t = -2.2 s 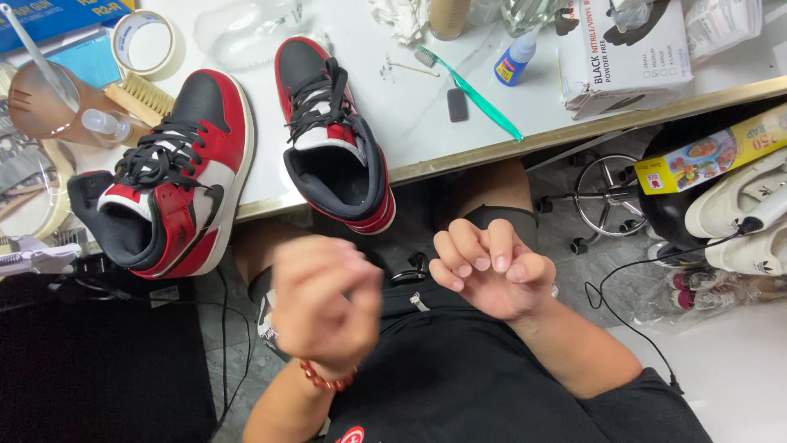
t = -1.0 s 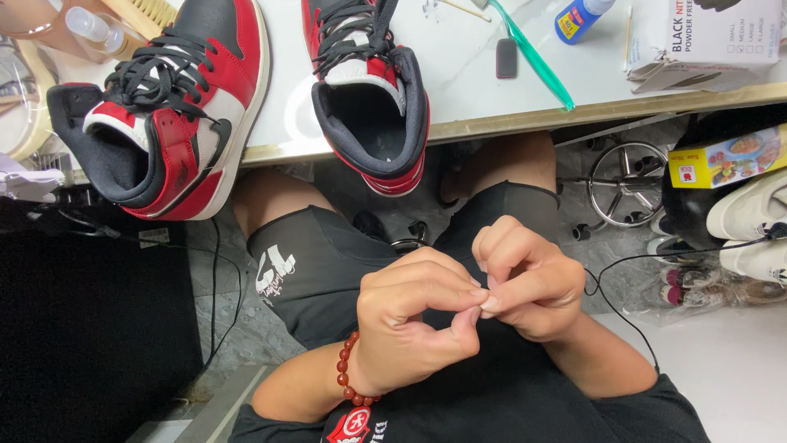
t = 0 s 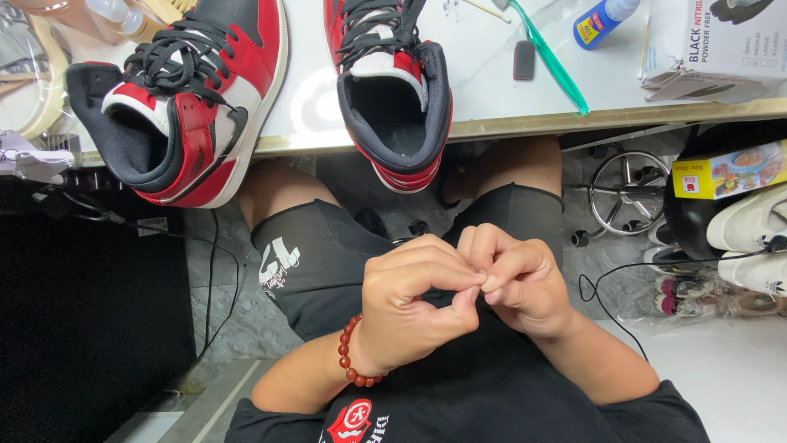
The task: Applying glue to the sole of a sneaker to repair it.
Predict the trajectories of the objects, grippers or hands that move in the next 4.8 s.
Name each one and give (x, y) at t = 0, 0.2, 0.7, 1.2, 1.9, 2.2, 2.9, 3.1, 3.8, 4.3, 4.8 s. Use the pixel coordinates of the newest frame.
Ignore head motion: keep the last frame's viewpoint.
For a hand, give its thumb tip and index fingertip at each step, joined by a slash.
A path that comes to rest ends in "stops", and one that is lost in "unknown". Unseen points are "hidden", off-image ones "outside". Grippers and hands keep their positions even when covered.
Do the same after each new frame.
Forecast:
red, black and white sneaker: (387, 68) (387, 68) (387, 68) (387, 68) (414, 66) (444, 101) (449, 214) (452, 216) (451, 239) (442, 235) (436, 237)
left hand: (476, 288)/(474, 283) (471, 284)/(474, 276) (403, 246)/(403, 253) (380, 218)/(386, 226) (349, 208)/(349, 225) (343, 200)/(310, 150) (374, 273)/(345, 168) (380, 275)/(347, 173) (338, 279)/(337, 187) (322, 267)/(325, 181) (296, 293)/(289, 167)
right hand: (492, 300)/(491, 293) (492, 291)/(490, 284) (484, 265)/(491, 258) (565, 187)/(545, 214) (462, 113)/(510, 14) (514, 157)/(564, 91) (541, 274)/(595, 236) (545, 275)/(597, 244) (597, 299)/(533, 264) (540, 301)/(592, 282) (533, 288)/(582, 249)

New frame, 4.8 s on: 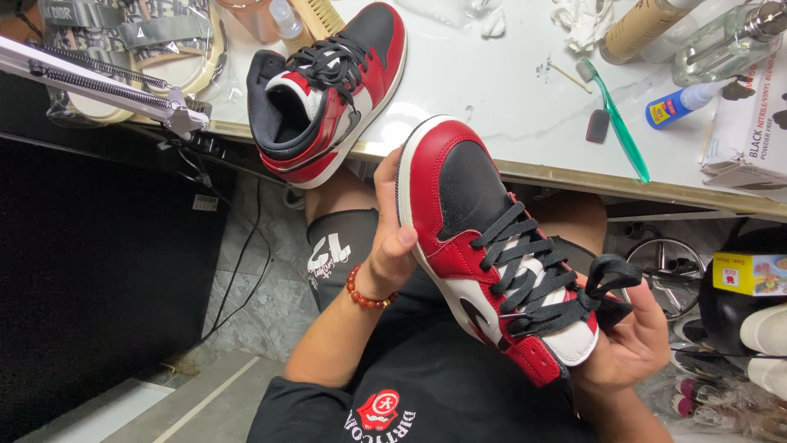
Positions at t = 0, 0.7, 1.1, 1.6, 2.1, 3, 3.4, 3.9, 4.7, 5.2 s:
red, black and white sneaker: (498, 246) (499, 248) (490, 247) (488, 253) (493, 255) (506, 261) (504, 257) (499, 253) (505, 245) (454, 252)
left hand: (408, 233)/(413, 143) (453, 257)/(400, 133) (411, 190)/(403, 140) (413, 191)/(404, 152) (431, 242)/(404, 147) (435, 269)/(409, 166) (454, 273)/(403, 148) (400, 165)/(417, 146) (451, 201)/(412, 132) (368, 178)/(400, 145)
right hand: (580, 309)/(635, 279) (576, 273)/(604, 225) (571, 260)/(584, 222) (567, 255)/(573, 207) (568, 250)/(570, 203) (587, 234)/(573, 200) (585, 233)/(572, 203) (577, 240)/(572, 202) (591, 229)/(575, 199) (505, 337)/(524, 325)

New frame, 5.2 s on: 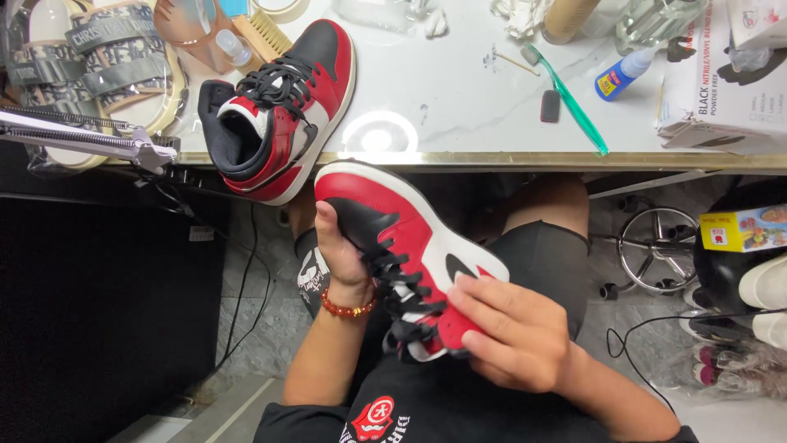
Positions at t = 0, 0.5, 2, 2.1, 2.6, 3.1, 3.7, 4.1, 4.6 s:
red, black and white sneaker: (412, 258) (426, 298) (429, 305) (428, 301) (434, 301) (437, 298) (430, 298) (427, 304) (424, 306)
left hand: (320, 199)/(351, 161) (346, 233)/(355, 192) (432, 260)/(391, 190) (432, 260)/(390, 189) (432, 262)/(386, 192) (431, 259)/(386, 189) (427, 261)/(375, 188) (432, 261)/(394, 194) (435, 257)/(401, 195)
right hand: (463, 335)/(473, 323) (455, 289)/(426, 246) (448, 261)/(460, 208) (452, 259)/(460, 223) (471, 250)/(477, 245) (484, 239)/(496, 246) (465, 254)/(457, 233) (450, 253)/(454, 229) (453, 249)/(456, 230)

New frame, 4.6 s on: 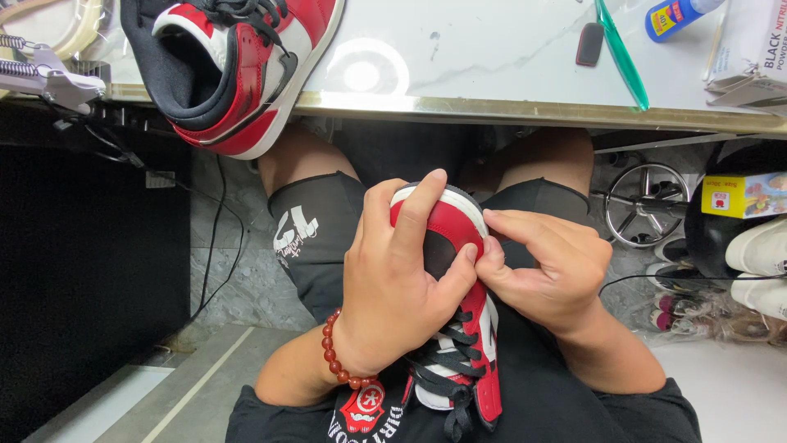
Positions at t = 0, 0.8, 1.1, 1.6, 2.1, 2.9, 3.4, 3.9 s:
red, black and white sneaker: (453, 308) (465, 311) (469, 308) (486, 297) (487, 326) (478, 267) (477, 295) (476, 278)
left hand: (468, 248)/(434, 170) (483, 251)/(450, 169) (473, 240)/(444, 172) (474, 235)/(469, 172) (429, 339)/(476, 275) (412, 287)/(415, 217) (422, 337)/(426, 272) (443, 328)/(457, 275)
right hand: (484, 233)/(494, 212) (489, 226)/(506, 206) (483, 243)/(497, 210) (494, 237)/(438, 220) (471, 256)/(433, 265) (647, 283)/(540, 225) (543, 339)/(527, 298) (504, 288)/(471, 283)

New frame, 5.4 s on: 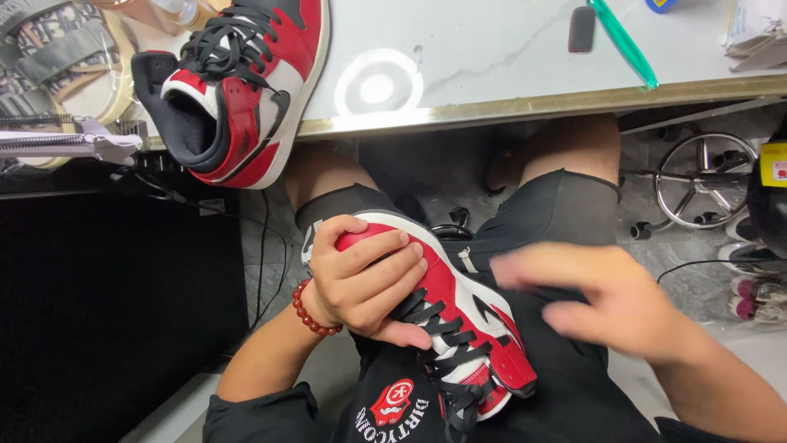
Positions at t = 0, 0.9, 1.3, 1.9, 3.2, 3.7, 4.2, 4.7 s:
red, black and white sneaker: (440, 308) (464, 311) (462, 309) (470, 304) (473, 307) (449, 301) (434, 315) (439, 328)
blue glue bottle: (660, 5) (660, 5) (660, 5) (660, 5) (660, 5) (605, 143) (518, 260) (510, 264)
left hand: (439, 338)/(418, 258) (463, 333)/(450, 257) (463, 328)/(449, 258) (471, 319)/(454, 260) (471, 313)/(459, 253) (452, 313)/(440, 251) (438, 322)/(414, 262) (442, 343)/(419, 289)
right hand: (558, 329)/(517, 297) (453, 237)/(450, 213) (458, 234)/(455, 212) (458, 227)/(455, 209) (646, 33)/outside (582, 155)/(604, 133) (507, 277)/(505, 247) (495, 283)/(502, 259)

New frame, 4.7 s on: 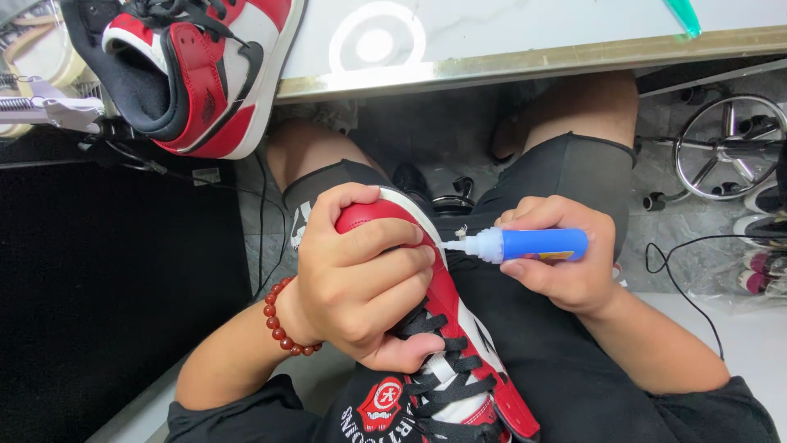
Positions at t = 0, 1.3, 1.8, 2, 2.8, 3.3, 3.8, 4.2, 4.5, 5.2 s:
blue glue bottle: (525, 245) (461, 209) (461, 211) (464, 210) (552, 251) (535, 291) (516, 325) (522, 329) (530, 322) (517, 330)
left hand: (444, 337)/(419, 275) (436, 423)/(455, 298) (458, 433)/(453, 297) (465, 432)/(454, 296) (466, 420)/(441, 300) (476, 419)/(441, 301) (475, 412)/(440, 301) (480, 411)/(441, 305) (477, 412)/(442, 305) (467, 363)/(444, 306)
right hand: (506, 266)/(515, 239) (456, 244)/(459, 195) (449, 250)/(449, 203) (451, 248)/(452, 200) (578, 273)/(534, 237) (513, 308)/(519, 264) (477, 309)/(490, 287) (483, 313)/(493, 289) (488, 314)/(503, 283) (485, 322)/(495, 288)

